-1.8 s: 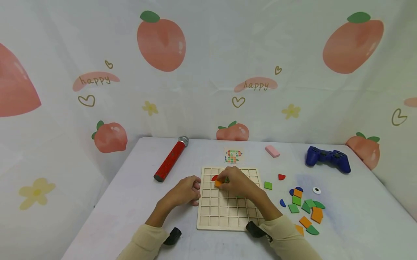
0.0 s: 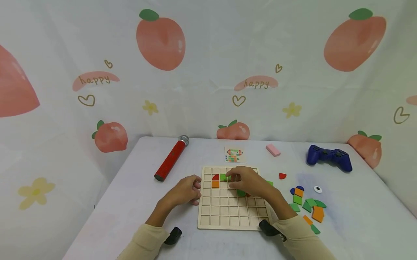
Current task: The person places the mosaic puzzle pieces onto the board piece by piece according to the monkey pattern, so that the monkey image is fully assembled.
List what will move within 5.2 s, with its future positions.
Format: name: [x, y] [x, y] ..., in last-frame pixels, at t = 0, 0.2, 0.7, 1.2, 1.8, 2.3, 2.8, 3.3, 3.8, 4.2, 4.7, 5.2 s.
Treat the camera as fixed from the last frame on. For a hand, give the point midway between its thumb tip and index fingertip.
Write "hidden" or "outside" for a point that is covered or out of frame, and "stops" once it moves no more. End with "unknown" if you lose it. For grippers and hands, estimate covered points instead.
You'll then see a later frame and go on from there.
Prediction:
blue semicircle tile: [283, 202] [283, 202] [283, 202] [283, 201] [285, 204] [280, 201] [260, 193] [236, 187] [217, 186] [209, 185] stops
right hand: [226, 183] [237, 183] [262, 191] [277, 203] [282, 207] [277, 205] [256, 197] [234, 190] [215, 189] [205, 188] stops

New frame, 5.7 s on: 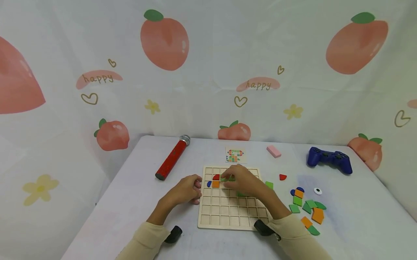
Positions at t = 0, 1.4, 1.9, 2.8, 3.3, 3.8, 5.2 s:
round white eye tile: [317, 191] hidden [317, 190] [317, 190] [298, 186] [270, 182] [226, 185]
right hand: [220, 184] [302, 186] [316, 190] [316, 193] [296, 190] [268, 185] [223, 188]

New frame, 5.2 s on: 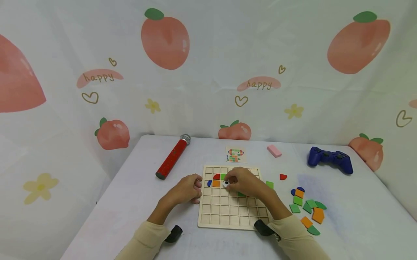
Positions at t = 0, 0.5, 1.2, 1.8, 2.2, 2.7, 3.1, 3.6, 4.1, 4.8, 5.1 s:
red quarter-circle tile: [283, 176] [283, 176] [283, 176] [283, 176] [283, 176] [283, 177] [283, 177] [282, 180] [281, 180] [267, 181] [253, 182]
right hand: [224, 188] [222, 186] [222, 186] [240, 184] [258, 183] [275, 182] [280, 181] [282, 183] [281, 183] [265, 184] [251, 185]

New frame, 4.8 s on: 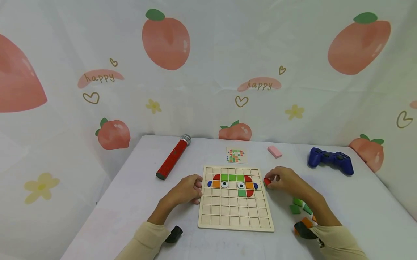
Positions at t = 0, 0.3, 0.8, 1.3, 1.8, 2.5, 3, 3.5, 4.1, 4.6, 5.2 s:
red quarter-circle tile: [267, 181] [253, 183] [233, 185] [219, 189] stops
right hand: [265, 185] [251, 186] [230, 189] [217, 193] [213, 195] [215, 194] [228, 188] [247, 181] [266, 185] [269, 187] [269, 187]

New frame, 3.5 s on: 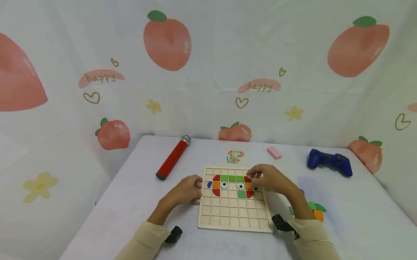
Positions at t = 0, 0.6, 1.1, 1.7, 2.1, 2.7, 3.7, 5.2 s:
light green square tile: [269, 186] [269, 186] [270, 186] [269, 184] [263, 182] [247, 185] [226, 192] [225, 192]
right hand: [247, 182] [265, 186] [269, 188] [269, 188] [262, 185] [245, 187] [225, 194] [231, 193]

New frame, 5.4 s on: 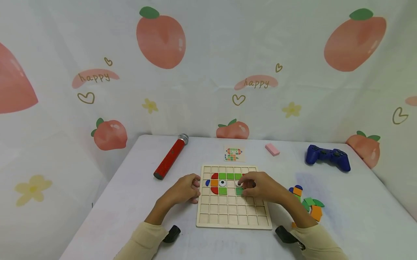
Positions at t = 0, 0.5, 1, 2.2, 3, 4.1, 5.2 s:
orange square tile: [297, 191] hidden hidden [299, 191] [300, 190] [264, 188] [224, 197]
right hand: [239, 191] [268, 190] [289, 191] [301, 191] [301, 191] [262, 191] [222, 200]

